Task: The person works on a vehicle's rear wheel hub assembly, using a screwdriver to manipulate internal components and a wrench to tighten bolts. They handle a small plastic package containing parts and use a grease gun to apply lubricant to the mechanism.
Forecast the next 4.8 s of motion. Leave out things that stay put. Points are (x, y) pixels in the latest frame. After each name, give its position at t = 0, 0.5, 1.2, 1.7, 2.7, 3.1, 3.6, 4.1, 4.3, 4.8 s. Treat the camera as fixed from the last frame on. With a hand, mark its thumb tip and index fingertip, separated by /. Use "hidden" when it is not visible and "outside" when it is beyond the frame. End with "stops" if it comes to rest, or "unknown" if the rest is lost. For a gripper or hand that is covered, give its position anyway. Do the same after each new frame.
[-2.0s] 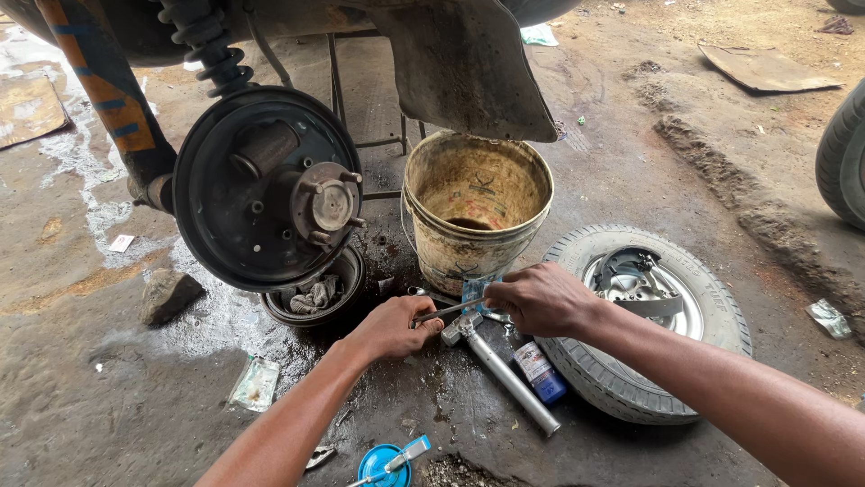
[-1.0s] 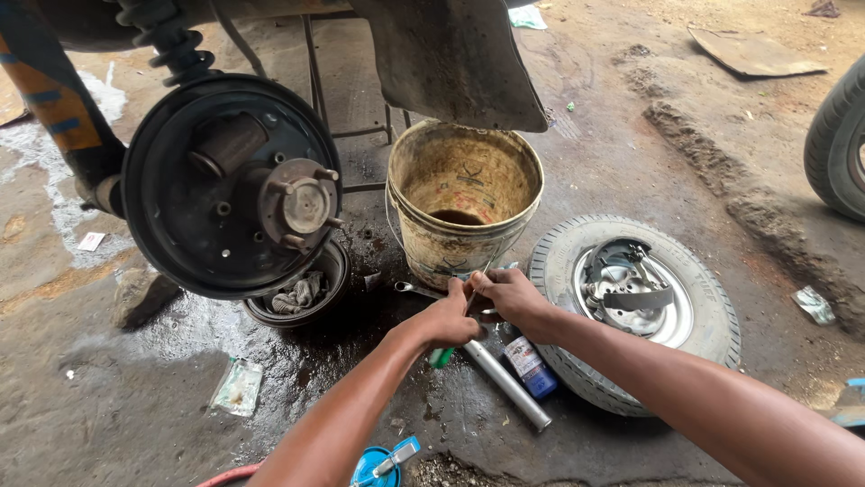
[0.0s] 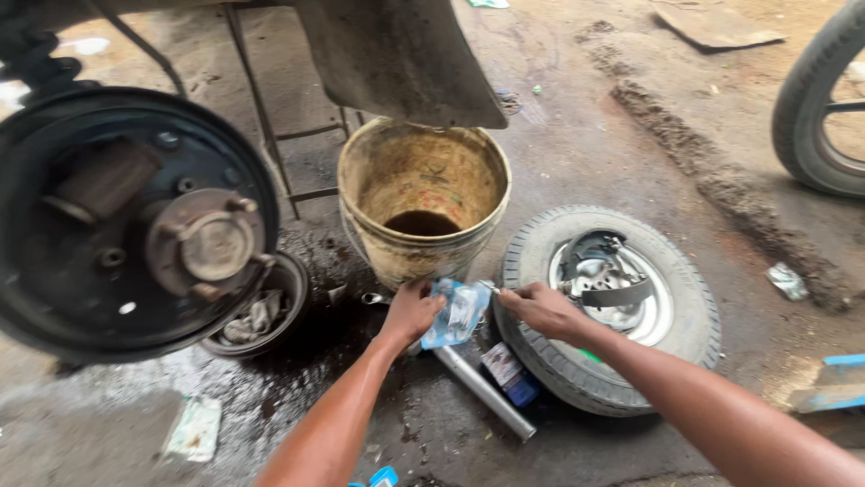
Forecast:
green-handled screwdriver: (547, 325) (490, 319) (505, 323) (646, 268) (470, 324) (442, 345) (463, 324) (493, 345) (485, 361) (472, 355)
blue plastic parts packet: (456, 313) (429, 338) (436, 339) (433, 372) (444, 359) (398, 348) (396, 313) (429, 360) (432, 358) (425, 338)
left hand: (443, 299)/(434, 292) (418, 302)/(420, 305) (418, 314)/(408, 304) (409, 348)/(412, 351) (419, 309)/(417, 320) (368, 313)/(370, 310) (368, 314)/(399, 313) (407, 365)/(424, 319) (423, 331)/(439, 323) (414, 304)/(432, 296)
right hand: (499, 290)/(507, 304) (448, 320)/(469, 328) (438, 322)/(478, 336) (565, 272)/(566, 268) (427, 338)/(430, 326) (414, 367)/(426, 358) (418, 319)/(428, 326) (464, 290)/(448, 320) (474, 307)/(447, 330) (469, 302)/(441, 327)

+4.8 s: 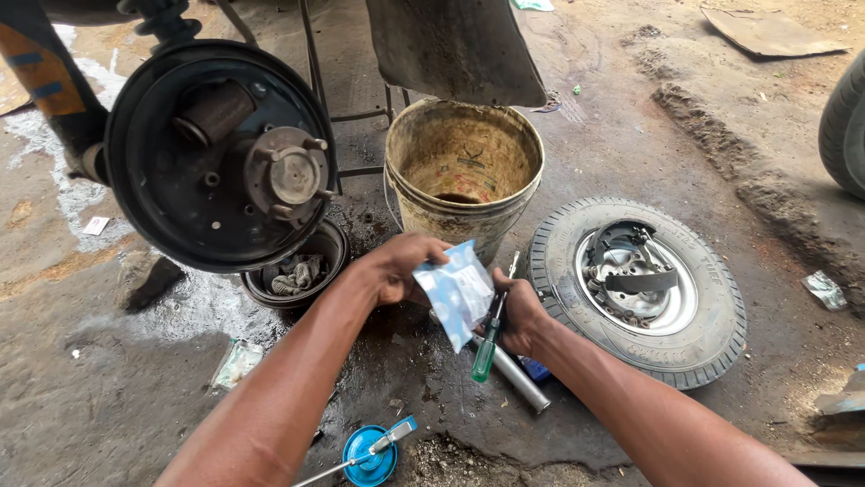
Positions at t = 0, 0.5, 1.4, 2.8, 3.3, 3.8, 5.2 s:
green-handled screwdriver: (496, 318) (501, 316) (463, 348) (463, 348) (550, 290) (617, 285) (521, 292)
blue plastic parts packet: (456, 292) (440, 306) (444, 349) (428, 354) (430, 367) stops
small black rubber seal: hidden hidden hidden (426, 346) (429, 325) (433, 303) (474, 289)
left hand: (448, 259)/(464, 257) (416, 286)/(442, 268) (445, 353)/(446, 323) (421, 357)/(415, 345) (412, 340)/(414, 325) (434, 309)/(437, 300) (460, 276)/(469, 281)
right hand: (498, 269)/(469, 290) (481, 285)/(474, 288) (436, 338)/(438, 340) (449, 338)/(443, 331) (517, 302)/(518, 290) (603, 280)/(595, 283) (480, 300)/(484, 293)

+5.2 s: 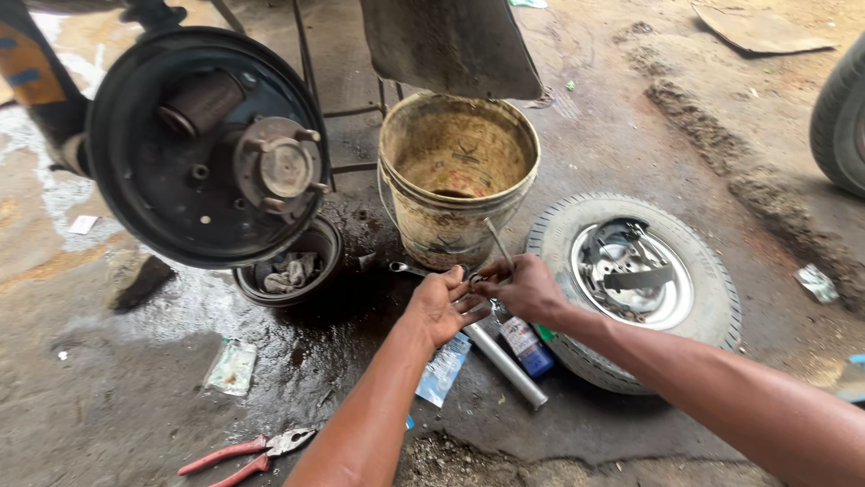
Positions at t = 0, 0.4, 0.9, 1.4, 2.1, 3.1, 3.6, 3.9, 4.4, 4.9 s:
green-handled screwdriver: (520, 281) (499, 261) (454, 167) (389, 121) (323, 99) (319, 111) (318, 107) (321, 100) stops
small black rubber seal: (473, 280) (440, 275) (405, 179) (300, 66) (251, 71) hidden hidden hidden hidden hidden
left hand: (459, 267)/(468, 272) (446, 254)/(453, 263) (377, 210)/(392, 193) (298, 85)/(308, 51) (250, 117)/(239, 69) (216, 155)/(239, 86) (172, 180)/(230, 83) (174, 165)/(230, 80) (205, 146)/(246, 86) (199, 131)/(242, 81)
right hand: (479, 290)/(484, 284) (453, 271)/(452, 261) (414, 186)/(402, 178) (328, 43)/(303, 68) (263, 68)/(277, 110) (263, 93)/(278, 123) (265, 92)/(273, 116) (262, 93)/(276, 114) (262, 93)/(277, 121) (274, 95)/(267, 107)

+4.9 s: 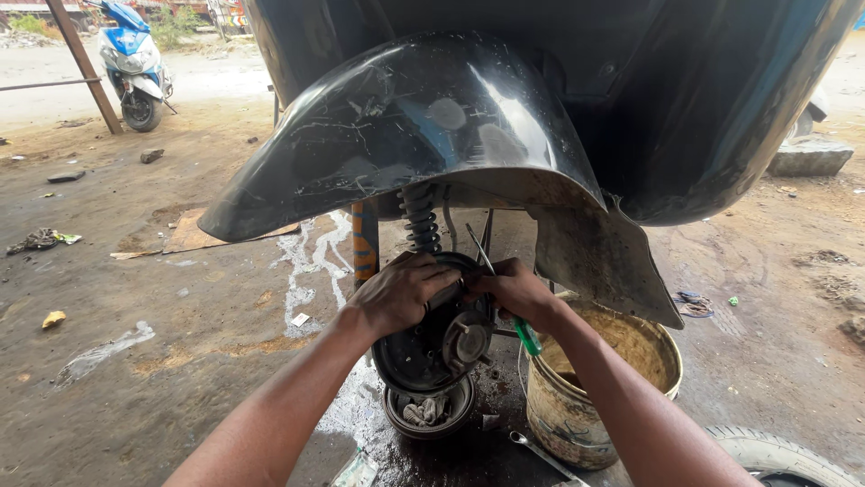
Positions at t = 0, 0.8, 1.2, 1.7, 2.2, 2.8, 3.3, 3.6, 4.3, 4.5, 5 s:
green-handled screwdriver: (501, 289) (509, 284) (505, 280) (510, 297) (521, 304) (540, 314) (548, 296) (549, 284) (539, 251) (534, 245) (520, 243)
right hand: (474, 285)/(466, 288) (470, 274)/(465, 269) (468, 273)/(463, 270) (476, 275)/(479, 279) (502, 270)/(487, 283) (503, 263)/(519, 297) (500, 294)/(537, 282) (516, 265)/(524, 283) (485, 266)/(510, 274) (479, 263)/(503, 267) (490, 278)/(504, 281)

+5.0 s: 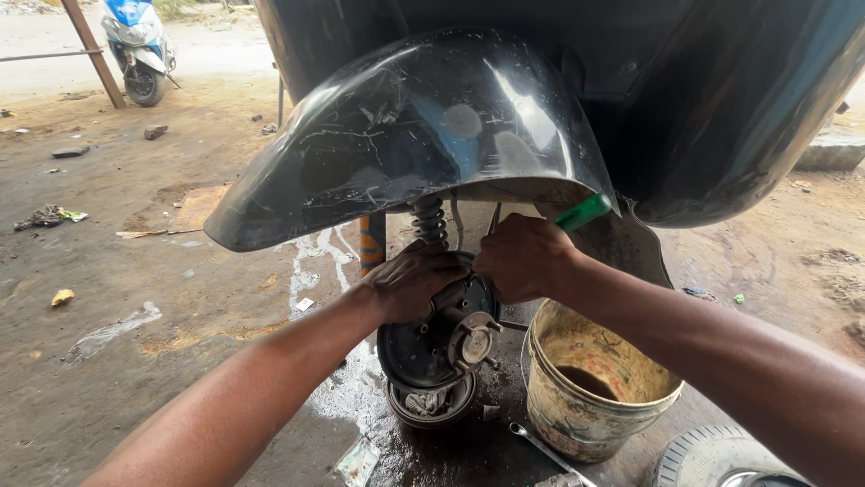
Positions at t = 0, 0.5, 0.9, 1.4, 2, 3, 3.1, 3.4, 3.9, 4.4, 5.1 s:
green-handled screwdriver: (534, 242) (517, 245) (511, 250) (506, 238) (526, 243) (515, 231) (509, 231) (499, 228) (536, 259) (546, 296) (521, 246)
left hand: (430, 292)/(467, 268) (427, 292)/(451, 279) (430, 292)/(453, 283) (424, 299)/(468, 274) (423, 303)/(466, 270) (418, 302)/(460, 269) (416, 303)/(456, 271) (425, 302)/(461, 271) (423, 306)/(461, 281) (431, 304)/(469, 269) (424, 307)/(464, 273)
right hand: (501, 277)/(515, 281) (495, 277)/(494, 279) (482, 287)/(497, 290) (489, 266)/(496, 267) (538, 251)/(487, 251) (526, 189)/(540, 202) (522, 190)/(534, 194) (508, 177)/(503, 184) (561, 202)/(568, 220) (602, 269)/(589, 293) (537, 198)/(529, 209)

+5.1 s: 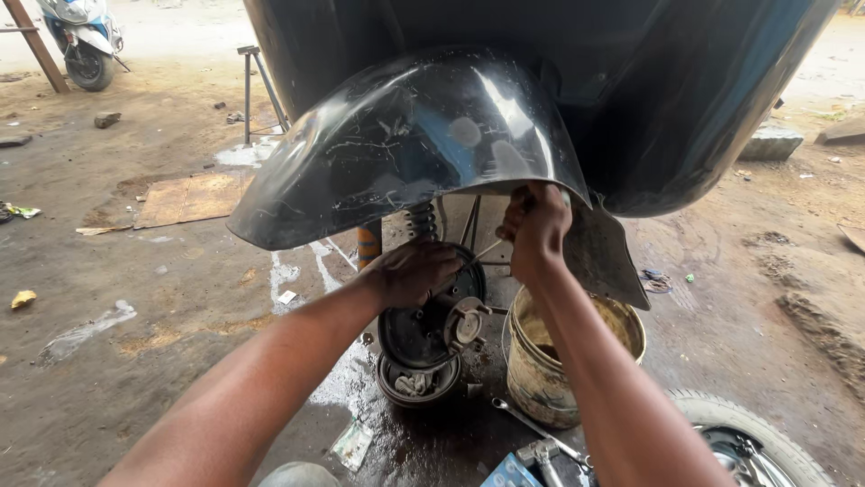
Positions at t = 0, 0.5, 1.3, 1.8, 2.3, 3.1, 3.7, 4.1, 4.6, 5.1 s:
green-handled screwdriver: (515, 231) (517, 245) (533, 277) (534, 298) (508, 308) (527, 302) (500, 313) (525, 296) (531, 300) (498, 315)
right hand: (529, 188)/(522, 198) (550, 197)/(551, 206) (551, 265)/(558, 270) (531, 301)/(527, 301) (511, 304)/(509, 319) (533, 300)/(533, 309) (505, 306)/(495, 321) (528, 304)/(509, 286) (520, 313)/(500, 284) (484, 335)/(485, 302)

